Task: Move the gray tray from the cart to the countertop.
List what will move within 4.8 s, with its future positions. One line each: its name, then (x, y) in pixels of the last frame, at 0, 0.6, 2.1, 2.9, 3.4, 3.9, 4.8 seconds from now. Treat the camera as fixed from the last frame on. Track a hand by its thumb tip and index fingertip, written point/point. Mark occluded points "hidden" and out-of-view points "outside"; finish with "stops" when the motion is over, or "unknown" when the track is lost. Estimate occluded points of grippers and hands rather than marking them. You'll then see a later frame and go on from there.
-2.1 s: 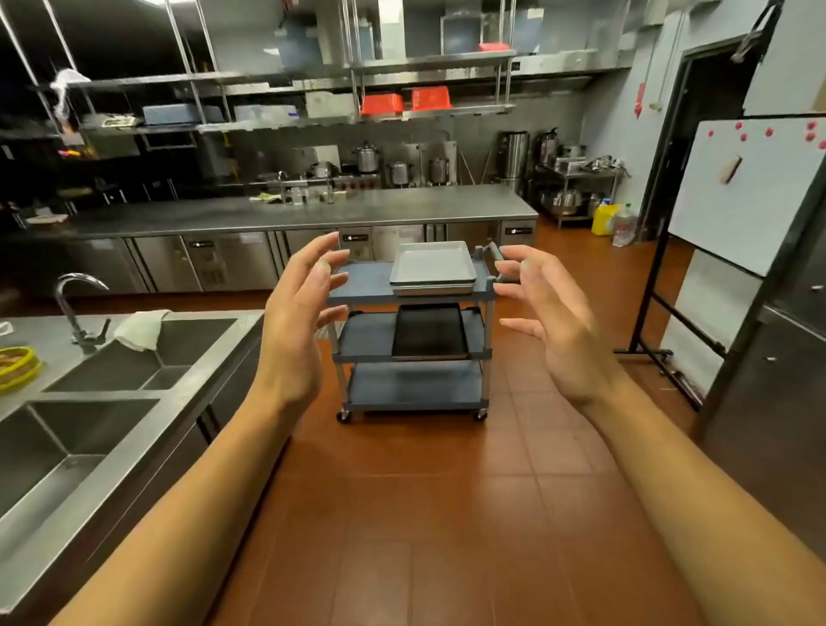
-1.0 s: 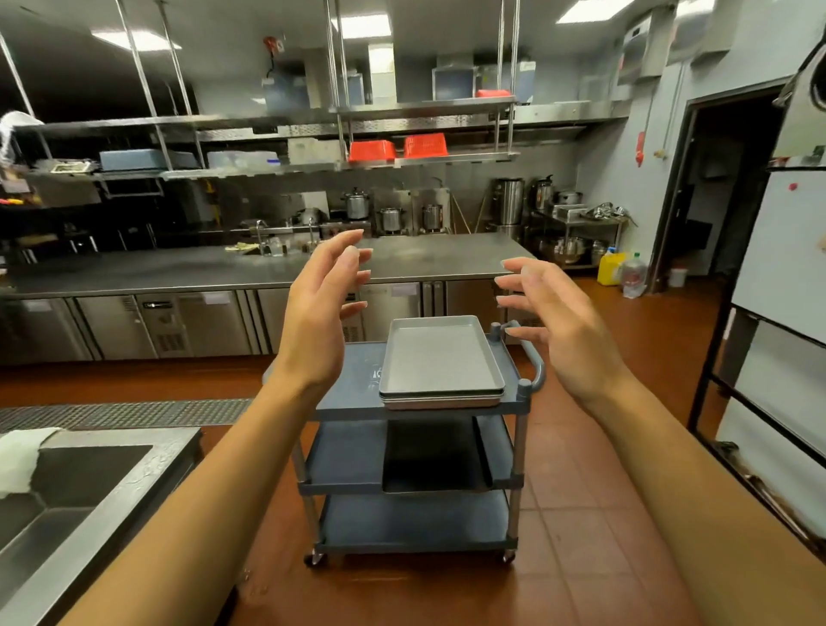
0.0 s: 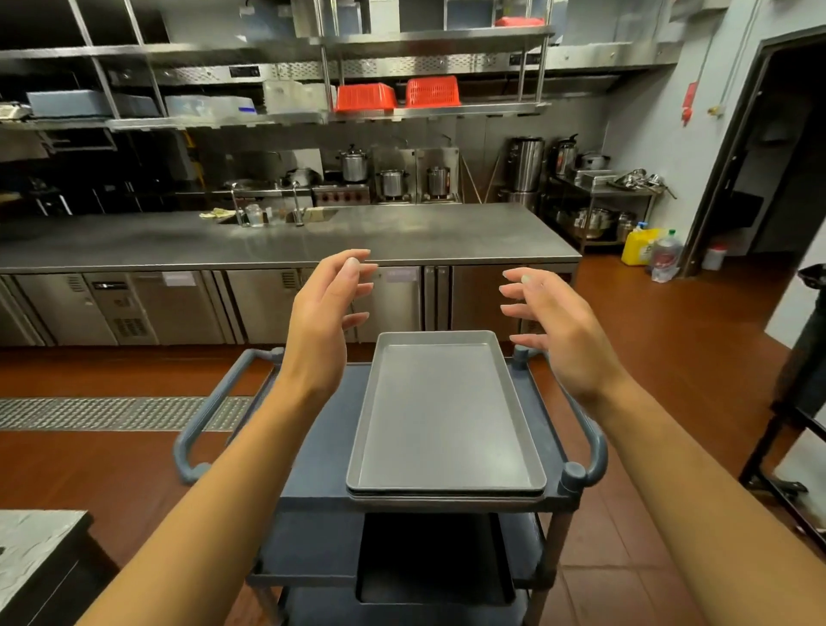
gray metal tray: (443, 412) (443, 412) (441, 396) (445, 358) (454, 301) (492, 214) (630, 222)
left hand: (346, 262)/(373, 253) (396, 302)/(408, 319) (376, 359)/(375, 377) (376, 322)/(377, 351) (381, 283)/(377, 286) (403, 197)/(404, 197) (522, 171)/(525, 180)
right hand: (532, 276)/(504, 270) (482, 317)/(478, 325) (503, 369)/(506, 379) (513, 343)/(513, 343) (535, 289)/(536, 293) (601, 204)/(601, 204) outside

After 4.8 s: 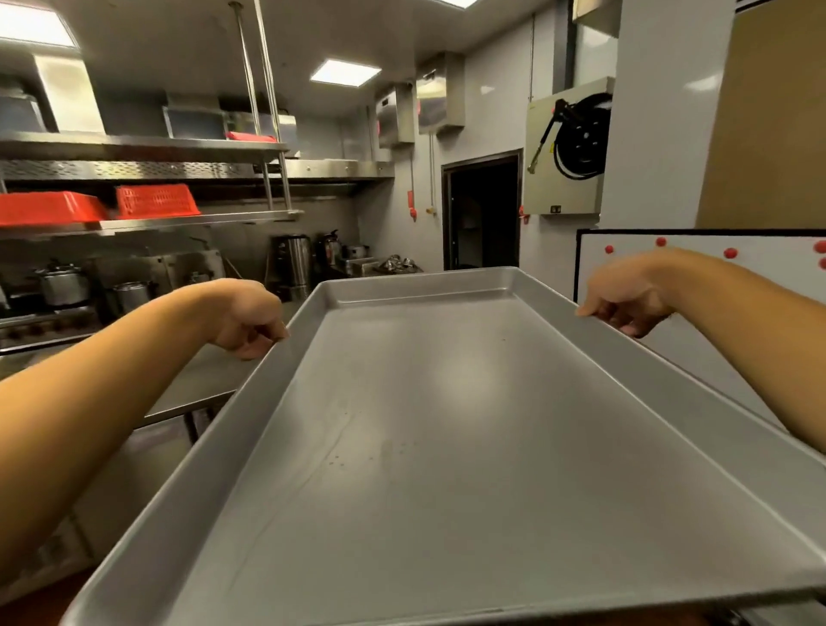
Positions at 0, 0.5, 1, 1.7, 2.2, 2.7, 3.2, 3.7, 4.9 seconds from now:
gray metal tray: (439, 413) (536, 377) (484, 354) (436, 334) (410, 308) (351, 299) (318, 315) (299, 328) (290, 342)
left hand: (271, 339)/(280, 347) (382, 322)/(392, 332) (366, 327)/(372, 330) (350, 314)/(352, 316) (338, 294)/(336, 295) (289, 289)/(286, 290) (259, 308)/(262, 307) (250, 329)/(253, 324) (249, 347)/(249, 349)
right hand: (591, 320)/(592, 329) (635, 287)/(634, 294) (552, 288)/(550, 295) (475, 286)/(475, 291) (438, 269)/(438, 272) (382, 269)/(382, 272) (345, 290)/(345, 292) (324, 312)/(323, 312) (318, 332)/(316, 331)

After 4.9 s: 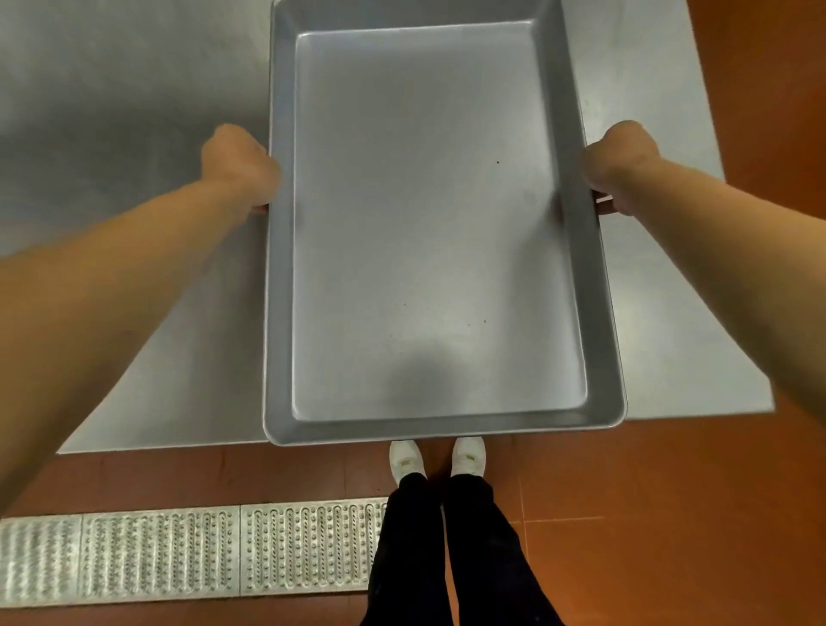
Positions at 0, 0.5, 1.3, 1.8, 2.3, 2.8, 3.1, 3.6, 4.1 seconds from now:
gray metal tray: (436, 217) (436, 201) (434, 194) (430, 198) (436, 218) (441, 235) (436, 242) (437, 277) (438, 289)
left hand: (259, 171)/(265, 175) (263, 162)/(277, 158) (269, 162)/(281, 157) (348, 254)/(349, 244) (361, 393)/(354, 378) (348, 394)/(348, 390) (357, 405)/(357, 403) (353, 426)/(352, 434) (344, 434)/(341, 450)
right hand: (587, 170)/(583, 165) (584, 156)/(580, 156) (580, 155)/(578, 159) (521, 255)/(524, 222) (515, 393)/(507, 369) (532, 392)/(524, 388) (533, 398)/(529, 393) (537, 422)/(533, 414) (535, 434)/(530, 425)

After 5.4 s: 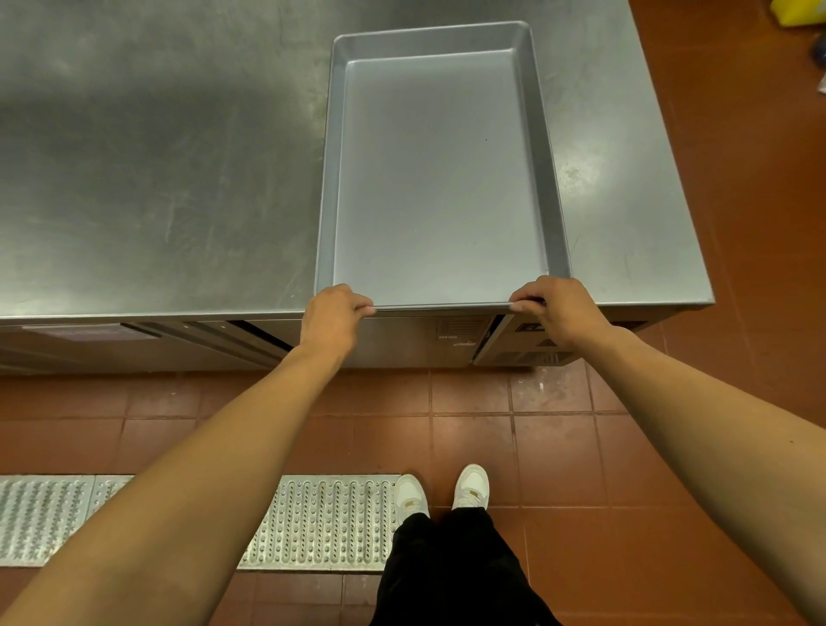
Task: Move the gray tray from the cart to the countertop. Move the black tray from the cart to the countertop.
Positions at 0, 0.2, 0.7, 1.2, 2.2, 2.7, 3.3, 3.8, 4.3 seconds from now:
gray metal tray: (439, 170) (440, 170) (440, 172) (441, 173) (437, 168) (421, 165) (421, 165) (421, 165) hidden
left hand: (367, 303)/(367, 311) (366, 306)/(368, 312) (375, 293)/(361, 270) (367, 311)/(359, 285) (334, 307)/(339, 309) (363, 277)/(334, 243) outside unknown
right hand: (515, 302)/(512, 301) (516, 303)/(513, 302) (514, 276)/(519, 257) (534, 292)/(532, 275) (537, 300)/(536, 291) (504, 252)/(519, 232) outside unknown

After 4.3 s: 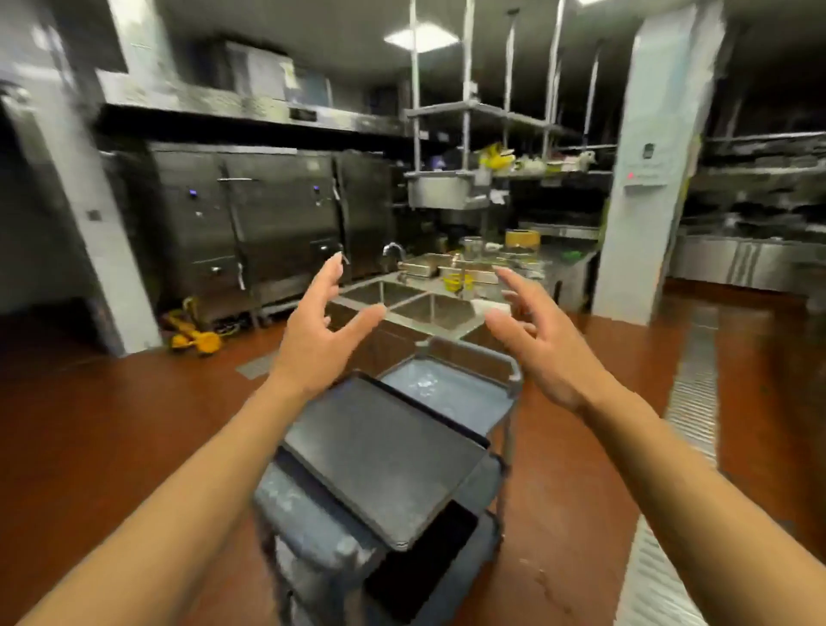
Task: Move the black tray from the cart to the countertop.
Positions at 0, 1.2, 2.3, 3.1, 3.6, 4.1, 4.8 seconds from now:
left hand: (383, 304)/(342, 252) outside outside (162, 173)/(166, 159) (259, 185)/(278, 173) (289, 203)/(310, 189) (332, 258)/(351, 253)
right hand: (487, 307)/(493, 262) outside (10, 186)/(18, 167) (180, 174)/(193, 162) (260, 186)/(279, 178) (271, 205)/(290, 199) (301, 257)/(311, 263)

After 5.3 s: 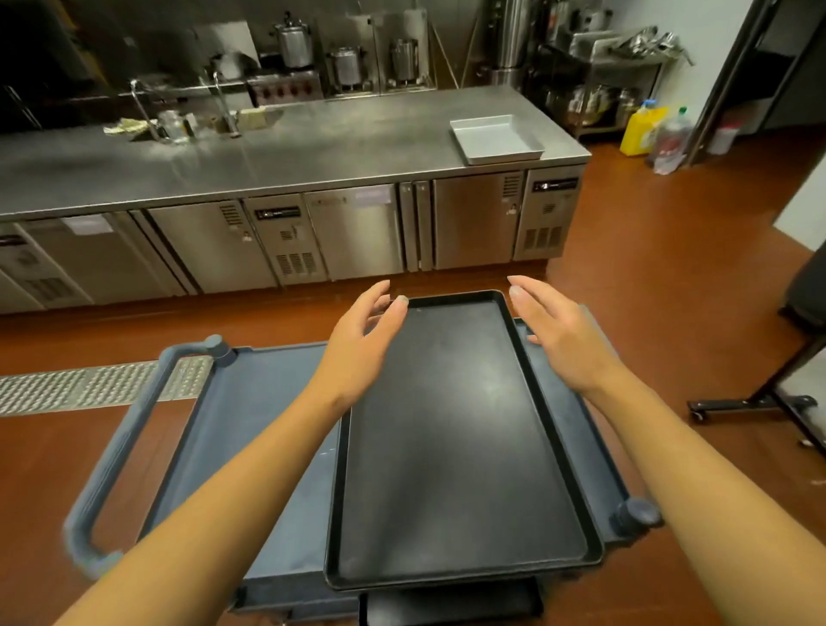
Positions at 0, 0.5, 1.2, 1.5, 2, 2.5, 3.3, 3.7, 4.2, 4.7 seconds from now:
black baking tray: (452, 432) (452, 432) (448, 426) (451, 430) (451, 432) (450, 437) (449, 435) (449, 433) (452, 434) (460, 411)
left hand: (399, 297)/(395, 279) (343, 363)/(379, 385) (328, 391)/(336, 410) (346, 411)/(343, 411) (348, 416)/(342, 413) (344, 414)/(342, 411) (344, 401)/(335, 403) (344, 394)/(336, 397) (342, 392)/(336, 394) (347, 367)/(336, 367)
right hand: (514, 289)/(506, 274) (517, 360)/(511, 371) (531, 380)/(536, 394) (538, 391)/(542, 390) (540, 390)/(547, 395) (542, 391)/(547, 395) (540, 396)/(546, 394) (548, 395)/(547, 394) (555, 377)/(551, 372) (567, 370)/(567, 367)

